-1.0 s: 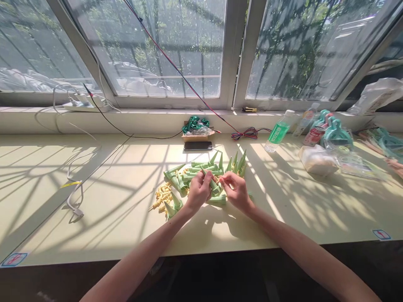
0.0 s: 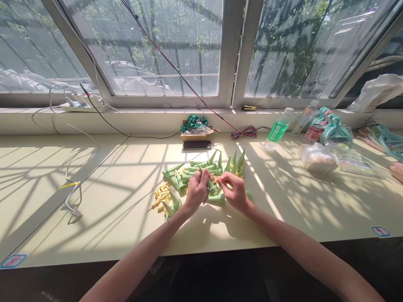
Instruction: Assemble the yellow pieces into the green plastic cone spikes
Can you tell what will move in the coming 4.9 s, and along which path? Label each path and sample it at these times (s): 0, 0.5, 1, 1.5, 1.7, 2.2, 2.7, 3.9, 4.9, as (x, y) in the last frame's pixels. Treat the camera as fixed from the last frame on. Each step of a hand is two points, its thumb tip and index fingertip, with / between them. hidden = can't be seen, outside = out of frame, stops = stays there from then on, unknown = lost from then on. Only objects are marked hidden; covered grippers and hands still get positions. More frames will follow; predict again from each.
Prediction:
green plastic cone spike: (205, 174) (205, 174) (205, 174) (206, 175) (208, 174) (208, 171) (208, 171) (208, 169) (214, 175)
left hand: (209, 170)/(209, 180) (209, 169)/(209, 179) (209, 169)/(209, 179) (210, 169)/(210, 179) (210, 168)/(213, 174) (214, 171)/(217, 170) (215, 175)/(217, 171) (214, 171)/(215, 168) (219, 178)/(219, 178)
right hand: (218, 181)/(220, 186) (218, 181)/(219, 186) (217, 182)/(218, 187) (218, 181)/(219, 185) (218, 182)/(219, 186) (217, 184)/(219, 189) (216, 186)/(218, 191) (220, 178)/(219, 179) (225, 172)/(223, 175)

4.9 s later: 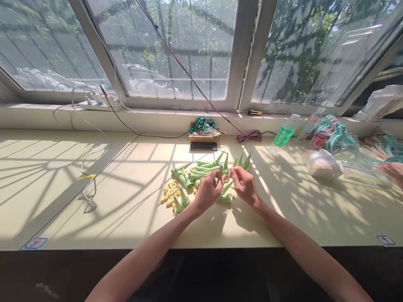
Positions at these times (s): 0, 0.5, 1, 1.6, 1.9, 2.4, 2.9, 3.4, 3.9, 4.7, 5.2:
green plastic cone spike: (220, 174) (234, 194) (247, 212) (246, 212) (246, 213) (227, 194) (213, 173) (211, 171) stops
small yellow plastic piece: hidden hidden hidden hidden hidden (227, 169) (227, 178) (230, 174) (225, 177) (223, 179) (223, 179)
left hand: (226, 177)/(225, 178) (236, 198)/(240, 194) (242, 216)/(245, 215) (242, 215)/(245, 216) (242, 215)/(244, 214) (231, 196)/(234, 193) (220, 175)/(218, 174) (218, 172)/(216, 173) stops
right hand: (232, 172)/(229, 176) (218, 170)/(219, 172) unknown

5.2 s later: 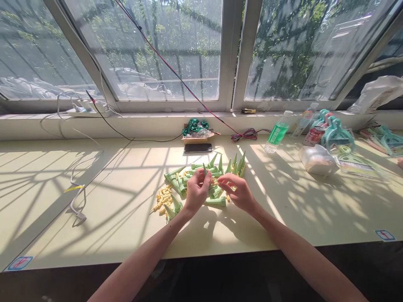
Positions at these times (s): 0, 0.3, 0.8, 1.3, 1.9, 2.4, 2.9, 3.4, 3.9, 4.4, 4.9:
green plastic cone spike: (205, 172) (207, 173) (209, 175) stops
left hand: (212, 174)/(211, 175) (213, 176)/(212, 176) (215, 179)/(214, 179) stops
right hand: (220, 184)/(217, 184) (219, 185)/(219, 186) (219, 183)/(221, 188) (218, 186)/(218, 188) (218, 187)/(218, 185) (221, 184)/(225, 196) (218, 187)/(219, 188) (220, 185)/(223, 193) (219, 188)/(220, 191) (218, 187)/(219, 189) (218, 189)/(221, 192)

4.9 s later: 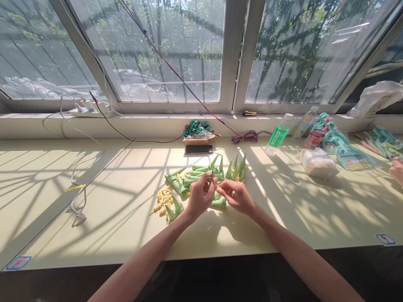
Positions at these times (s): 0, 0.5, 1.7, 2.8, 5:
green plastic cone spike: (212, 179) (214, 182) (236, 174) (234, 175) hidden
left hand: (216, 182)/(216, 182) (217, 184)/(219, 181) (219, 183)/(221, 180) (221, 184)/(221, 187) (228, 197)/(219, 207)
right hand: (219, 191)/(222, 194) (220, 190)/(226, 199) (234, 174)/(238, 180) (232, 175)/(234, 173) (250, 169)/(238, 159)

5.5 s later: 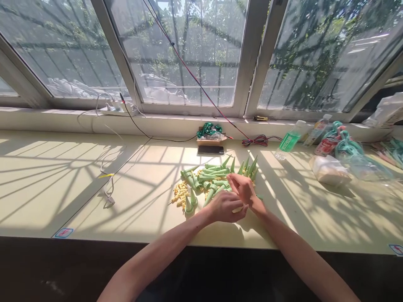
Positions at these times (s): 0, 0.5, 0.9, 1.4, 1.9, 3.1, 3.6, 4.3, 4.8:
left hand: (246, 206)/(235, 212) (220, 178)/(218, 180) (202, 190)/(197, 190) (203, 187)/(198, 190) (206, 175)/(204, 176) (215, 161)/(212, 162) (212, 155)/(209, 157) (224, 169)/(225, 170) (229, 175)/(227, 178)
right hand: (229, 178)/(232, 187) (229, 178)/(230, 185) (228, 179)/(232, 188) (217, 194)/(217, 198) (194, 211)/(197, 211) (190, 198)/(187, 203) (193, 199)/(189, 202) (234, 177)/(233, 179) (233, 180)/(232, 183)

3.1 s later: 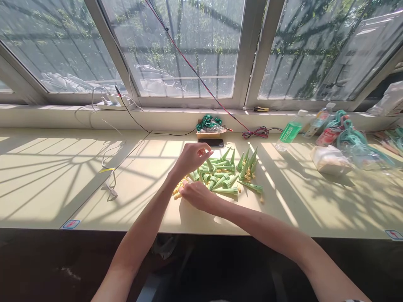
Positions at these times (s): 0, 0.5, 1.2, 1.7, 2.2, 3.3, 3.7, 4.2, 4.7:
small yellow plastic piece: hidden hidden (231, 163) (231, 169) (229, 172) (228, 166) (230, 151) (231, 160) (231, 166)
left hand: (214, 153)/(211, 155) (210, 148)/(207, 149) (223, 162)/(224, 162) (228, 167)/(226, 170) (228, 169)/(228, 173) (229, 167)/(227, 171) (233, 141)/(224, 149) (234, 157)/(228, 160) (235, 157)/(228, 159)
right hand: (190, 191)/(188, 195) (193, 191)/(189, 194) (233, 168)/(232, 171) (232, 171)/(232, 175) (231, 172)/(229, 173) (230, 171)/(227, 167) (231, 152)/(232, 151) (236, 165)/(233, 162) (232, 171)/(232, 163)

